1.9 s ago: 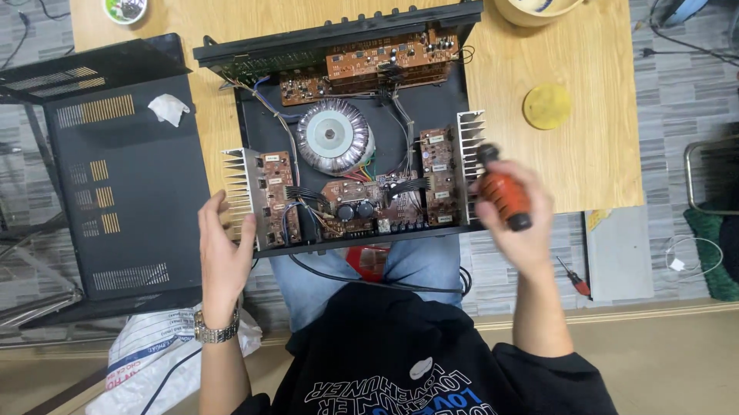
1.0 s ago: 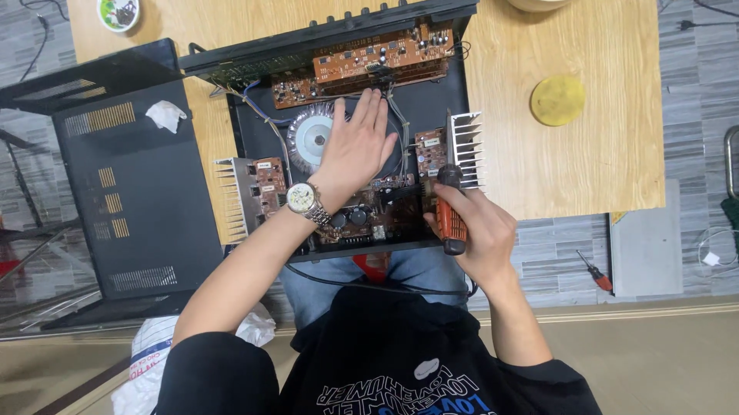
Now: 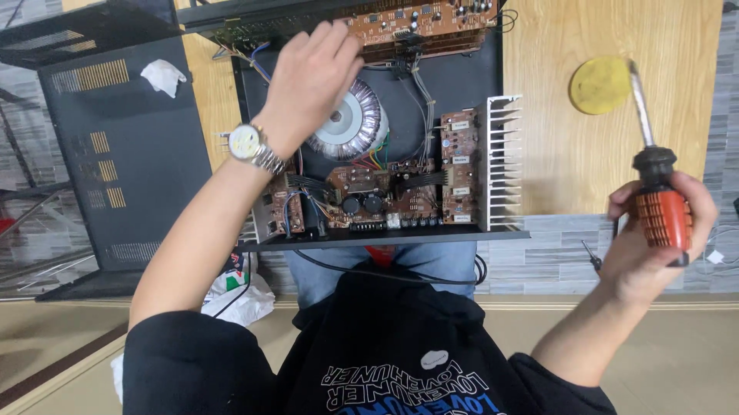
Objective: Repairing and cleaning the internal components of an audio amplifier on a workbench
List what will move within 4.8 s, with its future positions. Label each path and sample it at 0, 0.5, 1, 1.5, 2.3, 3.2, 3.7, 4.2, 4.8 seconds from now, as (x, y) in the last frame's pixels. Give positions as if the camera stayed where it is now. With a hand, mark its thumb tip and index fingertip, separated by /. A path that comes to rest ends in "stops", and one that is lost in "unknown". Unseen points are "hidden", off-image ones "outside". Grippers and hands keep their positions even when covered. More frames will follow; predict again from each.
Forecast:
screwdriver with orange and black handle: (655, 167) (611, 149) (611, 138) stops
left hand: (359, 58)/(349, 53) (354, 151)/(353, 83) (347, 137)/(353, 88) (336, 123)/(329, 114) (334, 113)/(328, 116) (325, 170)/(387, 106) (328, 171)/(389, 106) (368, 162)/(313, 71) (376, 157)/(382, 103)
right hand: (674, 254)/(672, 182) (551, 184)/(587, 158) (542, 173)/(585, 143) (574, 175)/(611, 137) (602, 158)/(630, 130) (605, 155)/(631, 130) (606, 157)/(633, 135) (598, 158)/(621, 143) (593, 157)/(622, 143)

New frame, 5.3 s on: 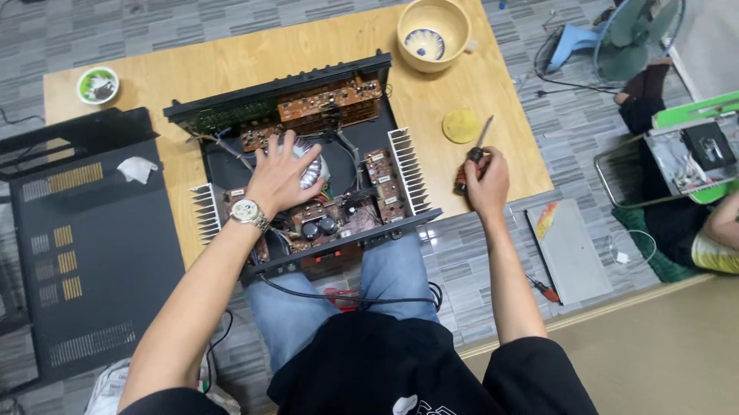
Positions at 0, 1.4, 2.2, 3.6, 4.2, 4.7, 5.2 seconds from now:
left hand: (322, 185)/(318, 150) (256, 227)/(248, 211) (255, 223)/(240, 207) (256, 225)/(242, 210) (258, 226)/(245, 212) (260, 228)/(248, 213) (261, 228)/(253, 214)
right hand: (469, 163)/(484, 150) (489, 154)/(500, 142) (288, 168)/(290, 156) (367, 168)/(366, 139) (375, 174)/(387, 138) (380, 176)/(390, 140) (430, 181)/(435, 163)

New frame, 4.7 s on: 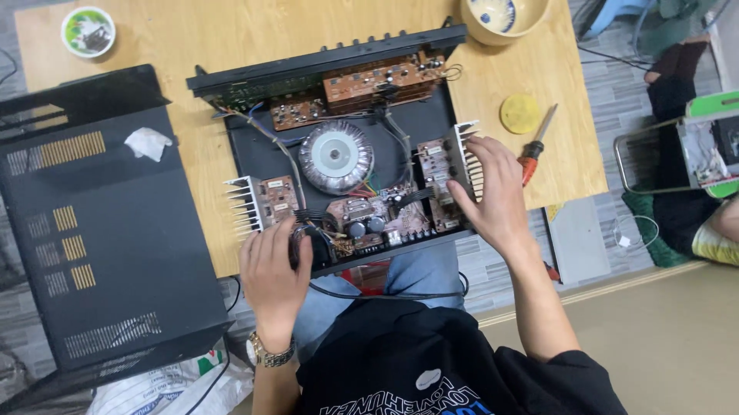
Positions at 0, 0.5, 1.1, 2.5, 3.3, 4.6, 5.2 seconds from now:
left hand: (308, 238)/(294, 219) (310, 238)/(300, 222) (304, 240)/(300, 226) (340, 160)/(343, 144) (326, 153)/(324, 149) (373, 177)/(369, 133) (375, 174)/(365, 134)
right hand: (447, 184)/(467, 145) (502, 193)/(507, 170) (516, 199)/(507, 179) (512, 168)/(532, 148) stops

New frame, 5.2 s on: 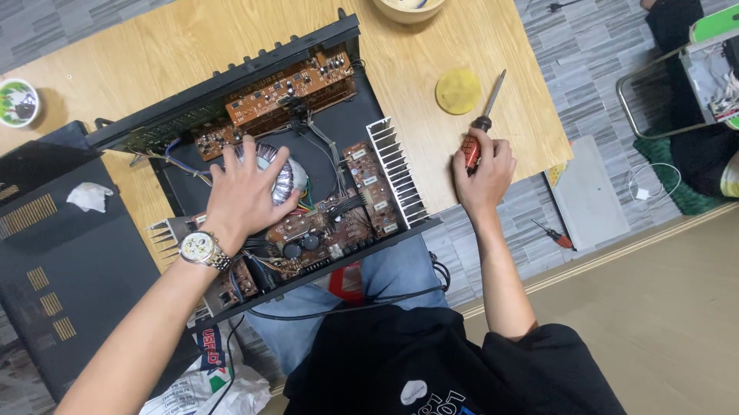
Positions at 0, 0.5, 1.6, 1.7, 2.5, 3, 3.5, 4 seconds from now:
left hand: (297, 194)/(282, 154) (298, 194)/(281, 153) (297, 195)/(281, 153) (297, 195)/(281, 152) (298, 195)/(282, 153) (299, 197)/(280, 151) (256, 191)/(242, 170) (253, 183)/(240, 183)

